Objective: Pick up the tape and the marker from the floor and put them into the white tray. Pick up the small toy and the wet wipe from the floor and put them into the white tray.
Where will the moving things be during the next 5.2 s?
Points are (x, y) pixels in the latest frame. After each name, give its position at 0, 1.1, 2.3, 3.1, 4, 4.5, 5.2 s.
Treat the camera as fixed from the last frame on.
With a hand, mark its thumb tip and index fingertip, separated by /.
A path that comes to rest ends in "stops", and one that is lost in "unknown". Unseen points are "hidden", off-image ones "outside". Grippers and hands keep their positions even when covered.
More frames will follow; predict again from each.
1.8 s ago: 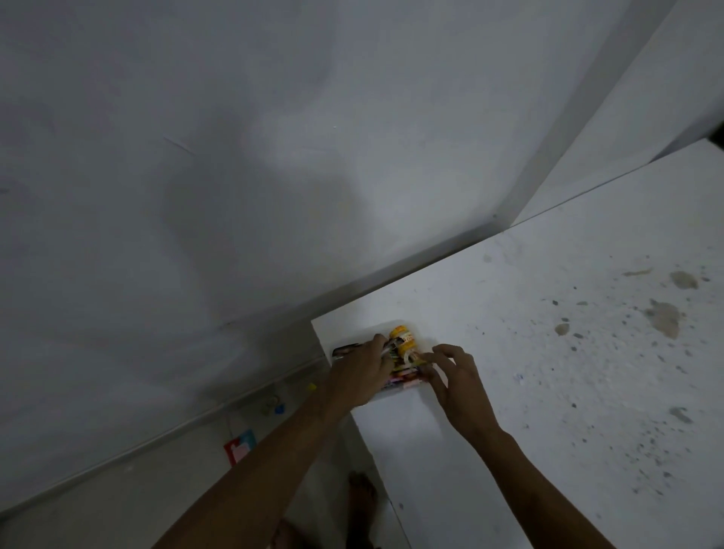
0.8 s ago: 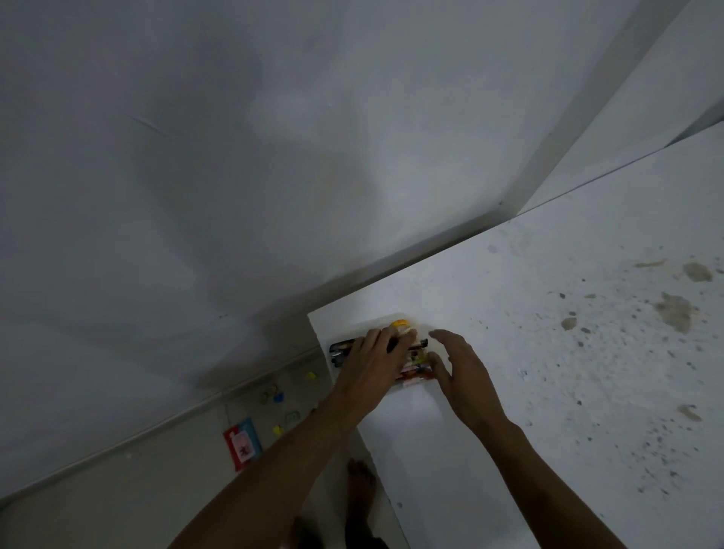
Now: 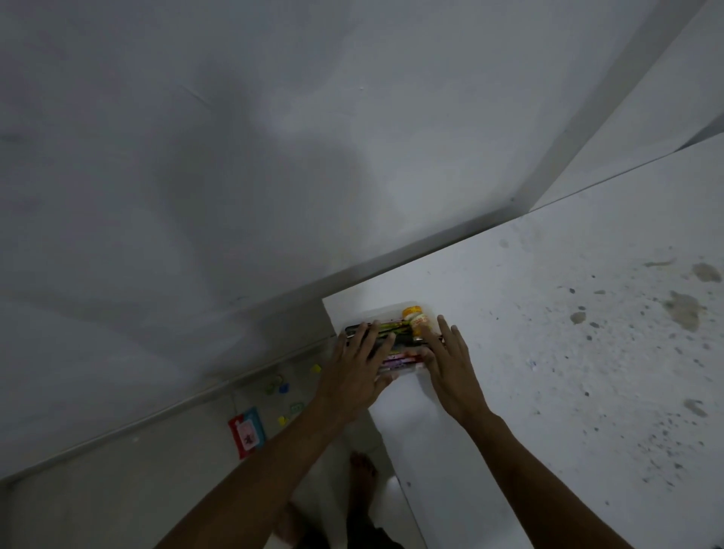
red and blue wet wipe pack: (248, 432) (248, 432) (248, 432) (251, 436) (264, 421) (272, 426) (270, 431)
small yellow toy: (282, 420) (282, 420) (282, 420) (280, 422) (263, 417) (271, 424) (269, 422)
small yellow toy: (317, 368) (317, 368) (317, 368) (317, 368) (317, 368) (302, 376) (281, 389)
left hand: (394, 372)/(387, 337) (141, 517)/(160, 500) (238, 426)/(234, 424) (259, 436)/(235, 428) (265, 416)/(262, 409) (271, 422)/(260, 419) (275, 422)/(266, 412)
right hand: (429, 351)/(425, 323) (221, 455)/(213, 439) (272, 403)/(265, 396) (283, 422)/(273, 414) (264, 420)/(257, 410) (309, 373)/(305, 362) (282, 391)/(276, 387)

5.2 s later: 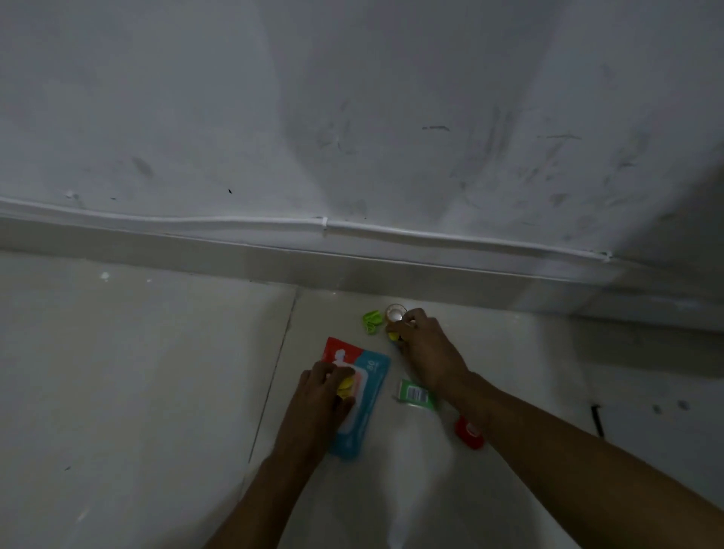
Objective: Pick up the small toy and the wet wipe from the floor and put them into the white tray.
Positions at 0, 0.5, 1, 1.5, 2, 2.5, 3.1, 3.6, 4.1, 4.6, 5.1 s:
red and blue wet wipe pack: (353, 396) (353, 396) (353, 396) (353, 396) (353, 396) (353, 396) (353, 396) (353, 396) (338, 399) (356, 373) (381, 268)
small yellow toy: (346, 385) (383, 320) (375, 330) (374, 337) (418, 351) (408, 375) (421, 402) (470, 409) (443, 427) (431, 443) (482, 282)
small yellow toy: (394, 335) (475, 324) (528, 399) (530, 388) (449, 356) (452, 367) (455, 380) (484, 373) (450, 388) (439, 399) (554, 237)
small green toy: (372, 321) (372, 328) (371, 336) (371, 344) (431, 348) (433, 358) (436, 371) (469, 378) (438, 396) (426, 407) (510, 240)
small green toy: (506, 415) (506, 415) (509, 421) (512, 383) hidden hidden hidden hidden hidden hidden hidden
small blue toy: (435, 335) (461, 333) (458, 346) (453, 360) (448, 377) (429, 392) hidden hidden hidden hidden hidden
left hand: (357, 395)/(350, 360) (380, 328)/(387, 303) (368, 342)/(377, 315) (374, 347)/(378, 320) (430, 363)/(429, 324) (416, 368)/(404, 322) (443, 409)/(412, 349) (377, 432)/(338, 372) (360, 431)/(340, 392) (345, 392)/(342, 375) (334, 266)/(349, 277)
right hand: (400, 338)/(389, 324) (464, 324)/(453, 320) (504, 409)/(508, 395) (512, 386)/(515, 383) (437, 334)/(422, 351) (398, 335)/(387, 340) (410, 378)/(414, 372) (454, 398)/(458, 382) (429, 418)/(428, 398) (416, 429)/(418, 416) (462, 257)/(464, 250)

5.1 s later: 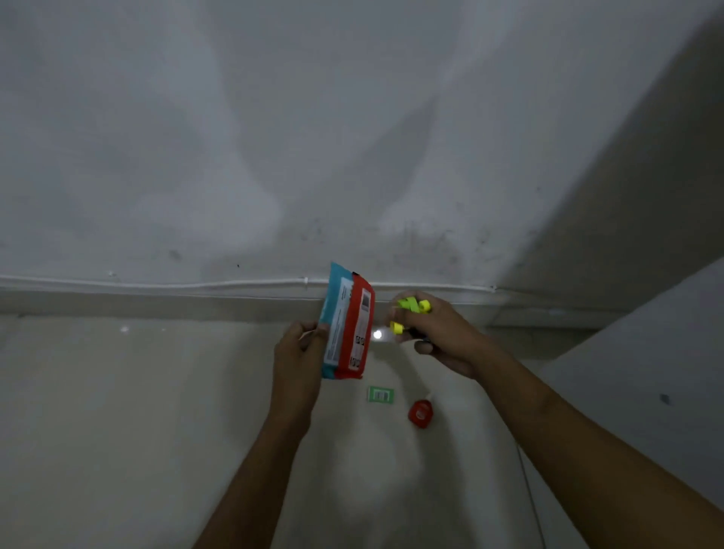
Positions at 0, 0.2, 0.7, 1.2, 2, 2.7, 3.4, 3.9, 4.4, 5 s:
red and blue wet wipe pack: (346, 324) (355, 221) hidden hidden hidden hidden hidden hidden hidden hidden
small yellow toy: (397, 327) (419, 244) hidden hidden hidden hidden hidden hidden hidden hidden
small yellow toy: (424, 306) (459, 240) hidden hidden hidden hidden hidden hidden hidden hidden
small green toy: (409, 304) (441, 213) hidden hidden hidden hidden hidden hidden hidden hidden
left hand: (321, 324)/(329, 328) (322, 260)/(336, 259) unknown
right hand: (388, 313)/(390, 308) (414, 228)/(415, 228) unknown

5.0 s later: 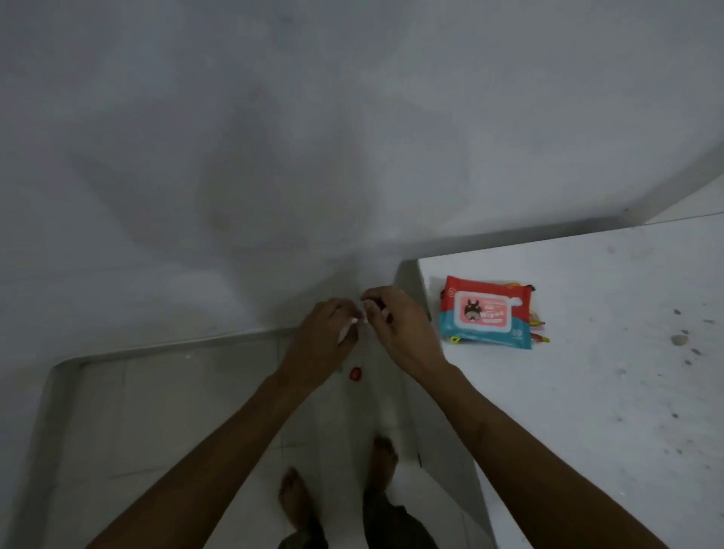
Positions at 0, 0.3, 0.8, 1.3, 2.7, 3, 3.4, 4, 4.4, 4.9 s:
small tape roll: hidden hidden (320, 338) (320, 338) (323, 350) (320, 336) (286, 319) (287, 327) (463, 366) hidden
small green box: hidden (332, 369) (332, 369) (332, 369) hidden (310, 345) (267, 330) (239, 305) (436, 338) (551, 321)
small red bottle with white tip: (355, 374) (355, 374) (355, 374) (355, 374) (344, 353) (333, 341) (299, 337) (305, 347) (478, 390) (568, 376)
left hand: (353, 329)/(359, 314) (295, 362)/(295, 341) (311, 381)/(306, 366) (337, 368)/(334, 351) (326, 351)/(322, 344) (324, 341)/(316, 328) (293, 329)/(284, 305) (265, 310)/(271, 257) (449, 359)/(471, 295) (499, 337)/(501, 287)
right hand: (366, 303)/(363, 300) (315, 341)/(324, 347) (337, 375)/(342, 370) (357, 376)/(351, 360) (338, 344)/(338, 350) (325, 327)/(323, 335) (289, 312)/(282, 319) (281, 295)/(281, 300) (452, 327)/(441, 345) (566, 331)/(547, 333)

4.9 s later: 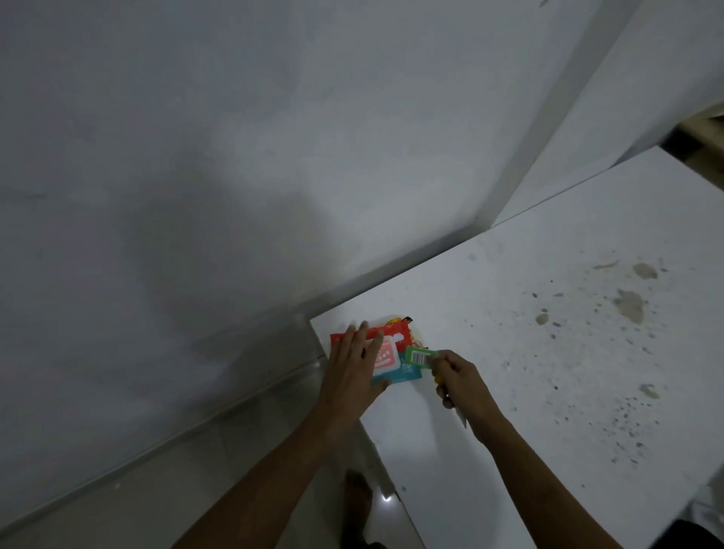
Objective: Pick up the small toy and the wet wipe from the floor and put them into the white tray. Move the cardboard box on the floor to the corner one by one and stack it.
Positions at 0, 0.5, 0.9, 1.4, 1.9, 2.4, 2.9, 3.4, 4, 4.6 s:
small green box: (419, 357) (401, 344) (399, 338) (392, 334) (392, 334) (392, 334) (392, 334) hidden hidden hidden
small red bottle with white tip: (449, 400) hidden hidden hidden (409, 331) (415, 330) (415, 330) (415, 330) hidden hidden
left hand: (390, 379)/(380, 331) (390, 374)/(379, 332) (391, 368)/(371, 325) (393, 376)/(376, 327) (388, 371)/(377, 326) (388, 370)/(377, 325) (344, 323)/(341, 318) (166, 361)/(154, 351) unknown
right hand: (437, 358)/(423, 365) (412, 340)/(411, 351) (407, 342)/(421, 335) (382, 360)/(390, 334) (395, 335)/(397, 307) (414, 337)/(418, 312) (380, 311)/(386, 312) (184, 340)/(214, 348) outside unknown

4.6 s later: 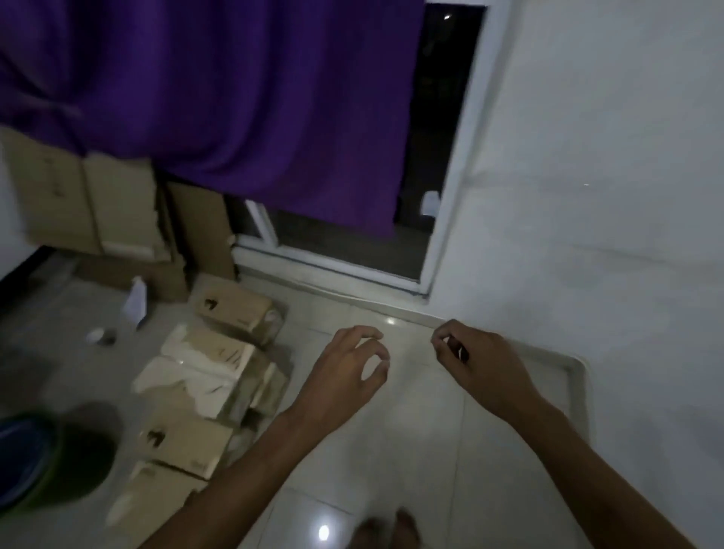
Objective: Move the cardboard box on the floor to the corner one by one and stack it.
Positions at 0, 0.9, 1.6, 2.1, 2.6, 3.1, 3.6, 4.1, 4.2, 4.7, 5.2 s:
torn cardboard box with handwriting: (198, 369) (198, 369) (199, 366) (226, 337) (365, 310) (515, 361) (561, 384) (542, 390) (541, 391) (551, 399) (559, 397)
left hand: (384, 364)/(386, 359) (174, 347)/(173, 339) (175, 358)/(162, 347) (184, 322)/(185, 322) (328, 284)/(330, 273) (488, 313)/(491, 304) (548, 339)/(550, 333) (543, 353)/(547, 347) (543, 355)/(547, 349) (552, 368)/(558, 363) (555, 369)/(566, 359)
right hand: (435, 344)/(437, 348) (222, 339)/(219, 338) (234, 370)/(247, 363) (264, 344)/(276, 339) (409, 337)/(420, 334) (561, 410)/(570, 410) (594, 430)/(595, 440) (552, 433)/(557, 435) (549, 432)/(554, 434) (563, 435)/(565, 437) (573, 433)/(587, 444)

